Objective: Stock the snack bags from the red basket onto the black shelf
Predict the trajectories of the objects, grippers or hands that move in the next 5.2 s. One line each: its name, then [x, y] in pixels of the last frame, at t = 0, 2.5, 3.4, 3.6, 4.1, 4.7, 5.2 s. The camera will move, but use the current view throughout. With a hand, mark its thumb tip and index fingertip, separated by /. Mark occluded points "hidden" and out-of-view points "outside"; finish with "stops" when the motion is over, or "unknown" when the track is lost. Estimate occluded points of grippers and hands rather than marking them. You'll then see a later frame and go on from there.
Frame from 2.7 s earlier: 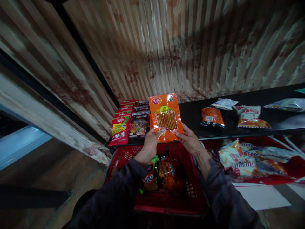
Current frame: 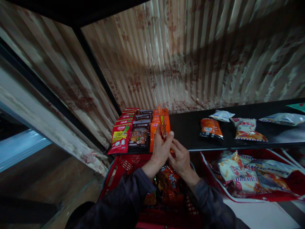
orange snack bag with clear window: [162, 122] [165, 151] [166, 148] [165, 145] [163, 138] [165, 135] [166, 135]
right hand: [166, 148]/[162, 141] [174, 138]/[174, 139] [175, 138]/[176, 138] [174, 140]/[174, 139] [172, 141]/[170, 139] [174, 139]/[174, 137] [175, 139]/[175, 134]

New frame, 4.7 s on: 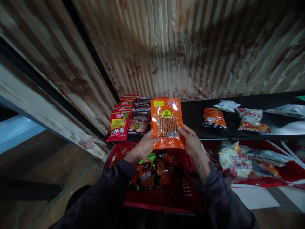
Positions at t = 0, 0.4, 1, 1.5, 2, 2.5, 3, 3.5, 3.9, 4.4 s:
orange snack bag with clear window: [167, 123] [167, 123] [167, 122] [169, 121] [176, 113] [180, 116] [175, 122] [173, 124] [170, 125] [168, 128]
left hand: [164, 141]/[164, 129] [164, 141]/[165, 128] [164, 139]/[165, 127] [168, 138]/[168, 126] [176, 135]/[178, 118] [183, 141]/[183, 125] [163, 128]/[161, 124] [167, 133]/[165, 130] [162, 127]/[161, 128] [157, 120]/[155, 121]
right hand: [176, 128]/[176, 125] [177, 128]/[177, 123] [177, 127]/[183, 118] [180, 127]/[181, 120] [181, 126]/[178, 117] [186, 123]/[179, 121] [185, 123]/[180, 123] [182, 124]/[179, 125] [180, 126]/[177, 127] [178, 128]/[175, 129]

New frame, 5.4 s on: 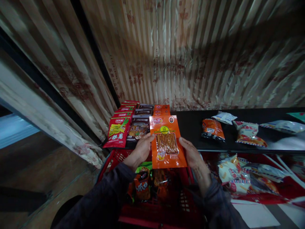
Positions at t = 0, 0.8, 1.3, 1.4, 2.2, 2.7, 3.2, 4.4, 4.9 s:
orange snack bag with clear window: [166, 141] [168, 150] [168, 150] [167, 149] [162, 134] [165, 133] [165, 131] [164, 162] [162, 149]
left hand: [157, 135]/[157, 135] [159, 142]/[161, 142] [160, 142]/[160, 143] [159, 140]/[160, 141] [155, 132]/[155, 129] [159, 142]/[159, 134] [160, 142]/[160, 133] [159, 170]/[161, 159] [157, 156]/[157, 148]
right hand: [178, 139]/[175, 140] [180, 136]/[180, 136] [180, 136]/[180, 135] [180, 135]/[179, 135] [174, 142]/[173, 136] [176, 140]/[175, 134] [176, 139]/[177, 134] [174, 171]/[175, 164] [171, 158]/[171, 151]

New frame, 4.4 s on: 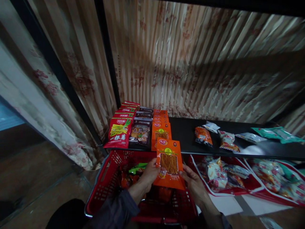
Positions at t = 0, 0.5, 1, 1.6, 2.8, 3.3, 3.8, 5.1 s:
orange snack bag with clear window: [169, 163] [167, 151] [164, 139] [162, 138] [162, 139] stops
left hand: [165, 170]/[165, 161] [163, 158]/[162, 150] [158, 146]/[156, 137] [156, 146]/[154, 136] [155, 149]/[156, 140] [157, 150]/[157, 142] [166, 148]/[163, 137] [166, 149]/[163, 138]
right hand: [179, 171]/[177, 165] [176, 159]/[175, 153] [170, 145]/[170, 141] [168, 144]/[168, 140] [169, 145]/[168, 142] [170, 146]/[168, 142] [170, 146]/[171, 140] [166, 128]/[167, 128]

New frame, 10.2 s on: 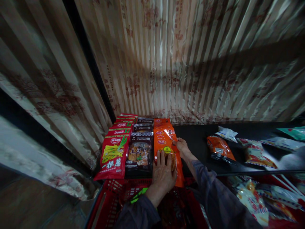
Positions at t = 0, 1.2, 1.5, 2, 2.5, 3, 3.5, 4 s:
orange snack bag with clear window: [168, 159] [167, 154] stops
left hand: [176, 171]/[170, 154] [174, 166]/[168, 150] stops

